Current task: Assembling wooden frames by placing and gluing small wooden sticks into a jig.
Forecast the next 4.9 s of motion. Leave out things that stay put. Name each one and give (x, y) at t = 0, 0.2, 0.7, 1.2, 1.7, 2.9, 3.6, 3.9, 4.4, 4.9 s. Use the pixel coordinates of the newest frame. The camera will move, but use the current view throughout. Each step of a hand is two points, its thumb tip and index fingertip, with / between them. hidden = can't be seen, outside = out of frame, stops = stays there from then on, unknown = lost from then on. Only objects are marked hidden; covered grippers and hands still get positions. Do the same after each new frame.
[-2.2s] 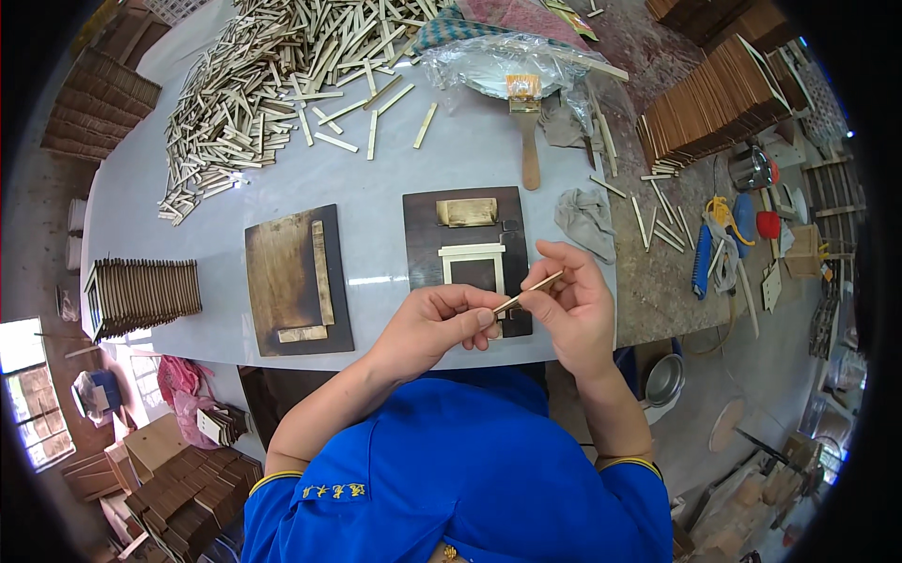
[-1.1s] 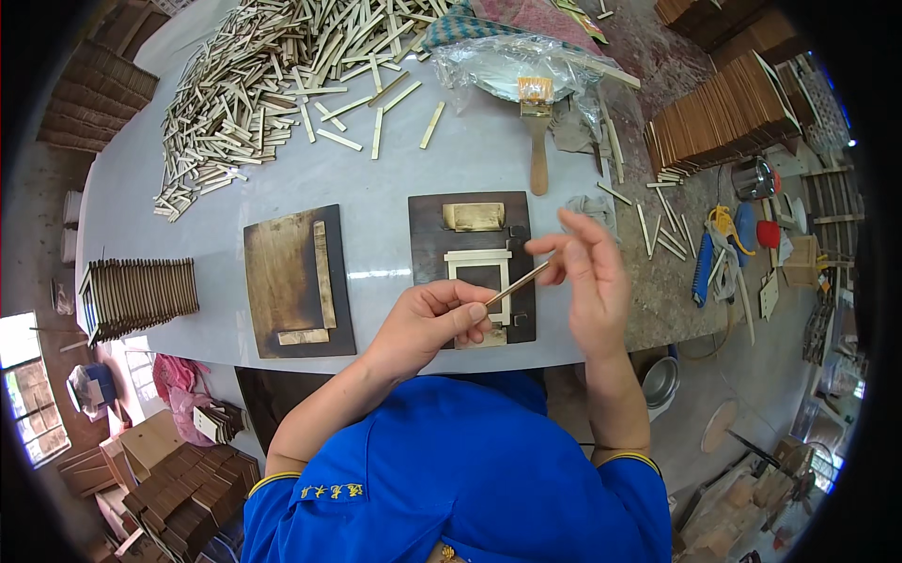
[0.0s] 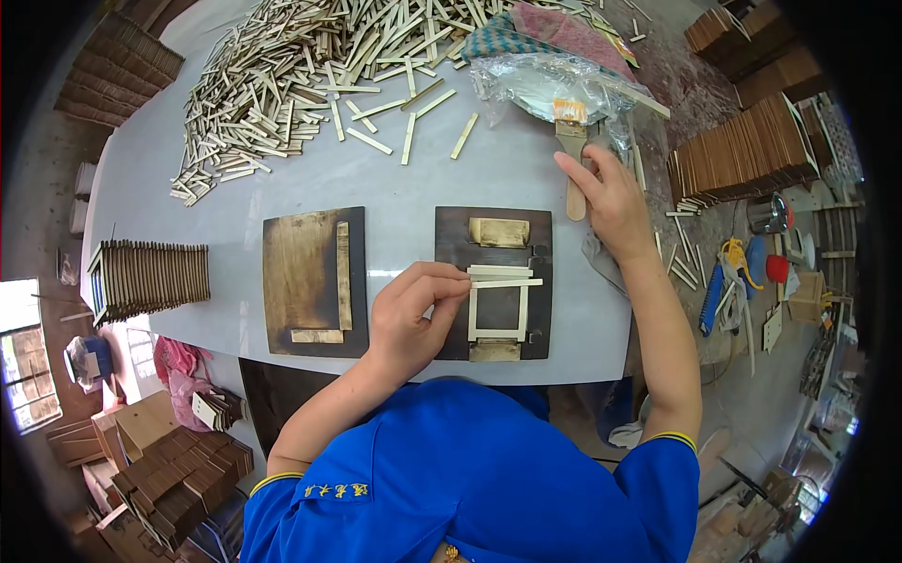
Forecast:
thin wooden stick: (506, 283) (505, 284) (505, 282) (485, 273) (480, 267) (486, 278) (487, 277) (492, 273) (499, 268) (497, 277)
wooden-handled glue brush: (572, 149) (578, 163) (604, 166) (599, 141) (580, 132) (602, 126) (603, 177) (604, 220) (552, 332) hidden
left hand: (459, 294)/(463, 290) (456, 290)/(462, 288) (457, 289)/(457, 286) (439, 283)/(438, 277) (435, 278)/(436, 269) (448, 293)/(450, 280) (454, 297)/(461, 284) (459, 298)/(465, 291) (468, 299)/(467, 299) (466, 308)/(466, 310)
right hand: (579, 184)/(559, 155) (584, 200)/(566, 173) (601, 192)/(596, 169) (597, 163)/(590, 139) (584, 154)/(573, 136) (602, 132)/(598, 120) (608, 186)/(604, 177) (643, 225)/(627, 217) (555, 358)/(570, 345) unknown

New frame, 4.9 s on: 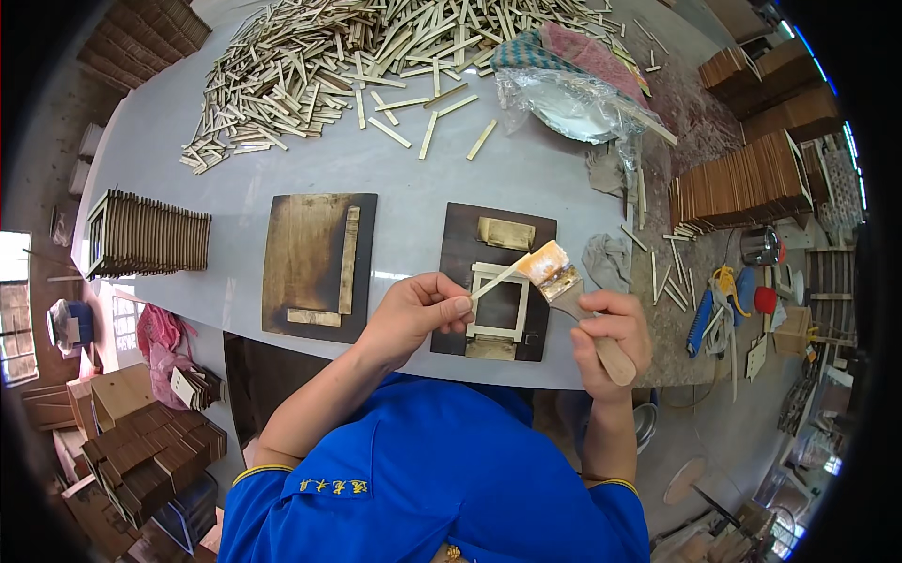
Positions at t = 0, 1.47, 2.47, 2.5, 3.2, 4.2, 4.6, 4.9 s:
thin wooden stick: (500, 276) (498, 283) (500, 287) (500, 285) (493, 259) (514, 299) (502, 318) (493, 330)
wooden-handled glue brush: hidden (572, 302) (622, 257) (624, 255) (589, 172) stops
left hand: (467, 304)/(468, 305) (463, 304)/(462, 310) (460, 307)/(456, 301) (459, 306)/(455, 300) (453, 274)/(461, 260) (476, 321)/(485, 309) (461, 325)/(472, 315) (450, 332)/(463, 324)

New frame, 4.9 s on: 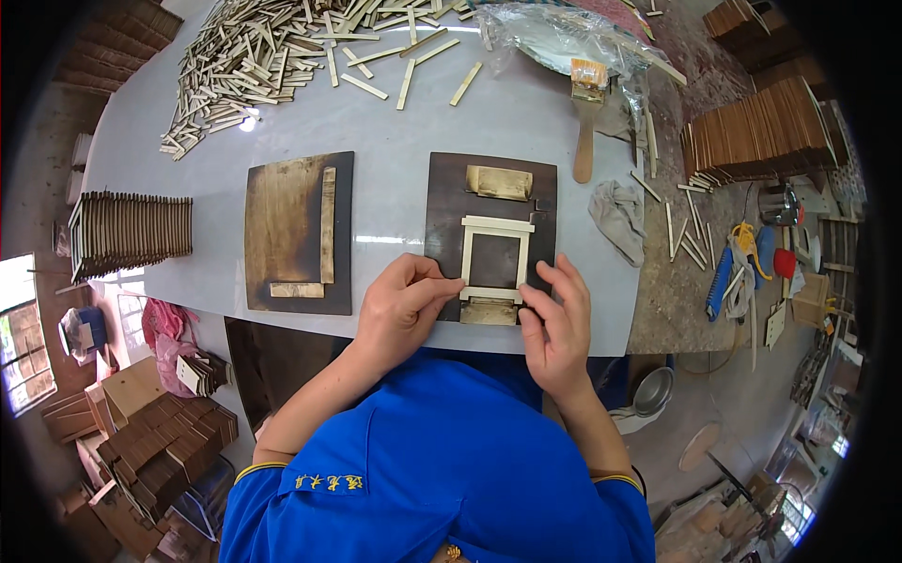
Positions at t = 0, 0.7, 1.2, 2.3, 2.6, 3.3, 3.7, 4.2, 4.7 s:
left hand: (445, 296)/(459, 287) (444, 301)/(458, 292) (443, 302)/(457, 291) (445, 327)/(457, 296) (459, 329)/(467, 290) (441, 275)/(453, 229) (471, 237)/(486, 198) (455, 224)/(449, 198) (463, 244)/(441, 254)
right hand: (520, 311)/(522, 287) (495, 320)/(495, 292) (480, 325)/(484, 293) (490, 325)/(498, 296) (491, 324)/(503, 293) (515, 299)/(528, 255) (523, 245)/(514, 210) (521, 244)/(510, 218) (522, 239)/(518, 210)

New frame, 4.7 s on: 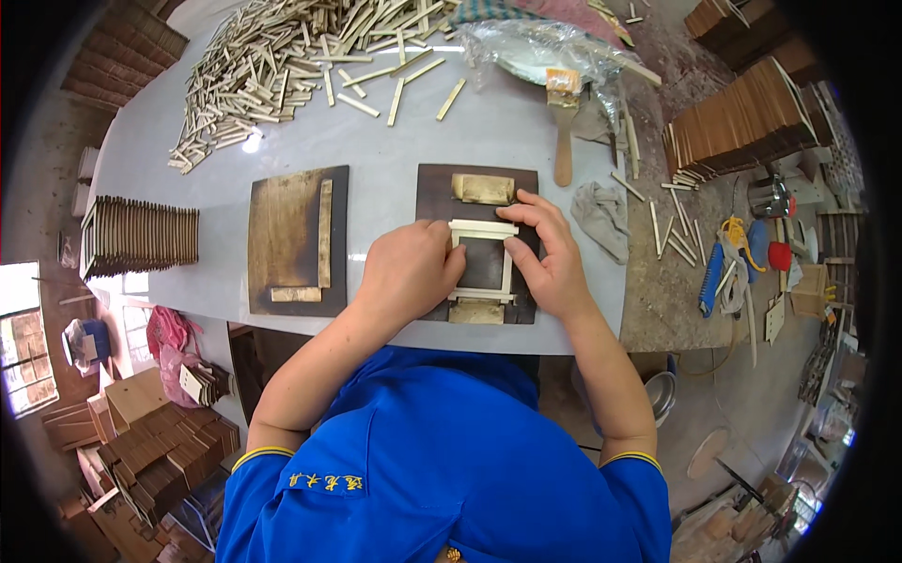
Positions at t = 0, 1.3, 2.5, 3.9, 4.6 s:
thin wooden stick: (481, 294) (463, 280) (481, 277) stops
small wooden stick frame: (482, 260) (468, 245) (481, 243) stops
left hand: (453, 250)/(433, 260) (431, 233)/(420, 244) (463, 276)/(448, 238) unknown
right hand: (510, 244)/(504, 216) (595, 252)/(602, 258) (501, 285)/(505, 253) (503, 237)/(514, 227) (498, 225)/(514, 226)

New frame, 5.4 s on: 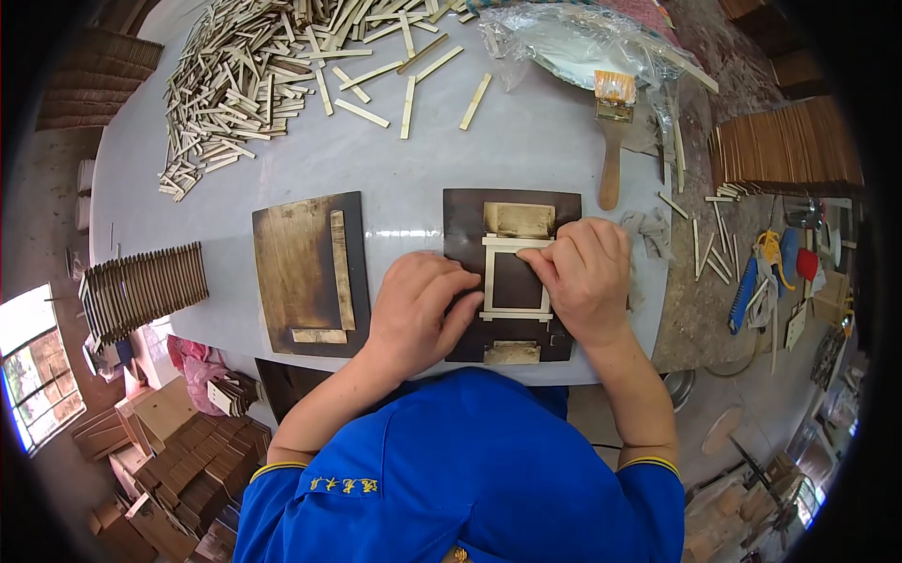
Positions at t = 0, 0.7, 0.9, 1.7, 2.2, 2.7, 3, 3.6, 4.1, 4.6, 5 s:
thin wooden stick: (516, 315) (517, 315) (503, 320) (466, 318) (449, 314) (436, 309) (430, 299) (419, 283) (398, 281) (315, 308) (254, 318)
small wooden stick frame: (516, 279) (515, 277) (502, 279) (474, 290) (457, 285) (443, 277) (434, 267) (422, 250) (397, 229) (318, 249) (254, 259)
grey rag: (645, 239) (645, 239) (645, 239) (639, 259) (570, 301) (574, 320) (575, 317) (545, 315) (558, 314) (544, 310) (541, 310)
left hand: (484, 303)/(473, 279) (485, 267)/(462, 278) (471, 278)/(448, 292) (457, 299)/(448, 323) (436, 297)/(432, 319) (427, 288)/(423, 312) (414, 276)/(402, 299) (398, 260)/(384, 282) (365, 249)/(351, 266) (287, 256)/(276, 275) (231, 269)/(224, 288)
right hand: (528, 250)/(551, 256) (529, 251)/(545, 252) (581, 254)/(597, 243) (638, 272)/(646, 267) (583, 298)/(587, 289) (536, 332)/(524, 327) (536, 332)/(523, 327) (507, 330)/(492, 323) (529, 330)/(512, 321) (507, 329)/(495, 322) (503, 321)/(489, 314)

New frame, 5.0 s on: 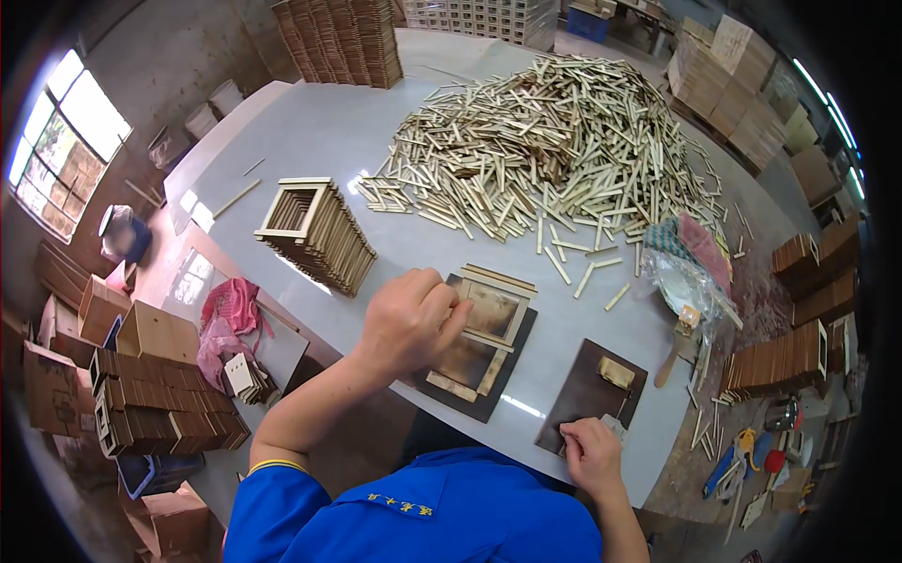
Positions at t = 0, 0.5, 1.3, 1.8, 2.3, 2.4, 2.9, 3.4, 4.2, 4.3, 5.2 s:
thin wooden stick: (486, 341) (328, 269) (289, 235) hidden hidden hidden hidden hidden hidden hidden hidden
small wooden stick frame: (489, 307) (327, 225) (300, 210) (320, 193) hidden hidden hidden hidden hidden hidden hidden
grey rag: (612, 426) (593, 420) (586, 416) (585, 415) (584, 415) (585, 416) (583, 415) (597, 427) (602, 481) (602, 482) (606, 468)
left hand: (457, 299)/(447, 307) (291, 226)/(277, 239) (276, 201)/(261, 214) (325, 202)/(316, 161) (322, 207)/(333, 162) (318, 204)/(330, 165) (327, 206)/(330, 164) (427, 368)/(460, 327) (451, 415)/(463, 398) stops
right hand: (568, 438)/(565, 428) (592, 433)/(590, 422) (551, 434)/(550, 423) unknown

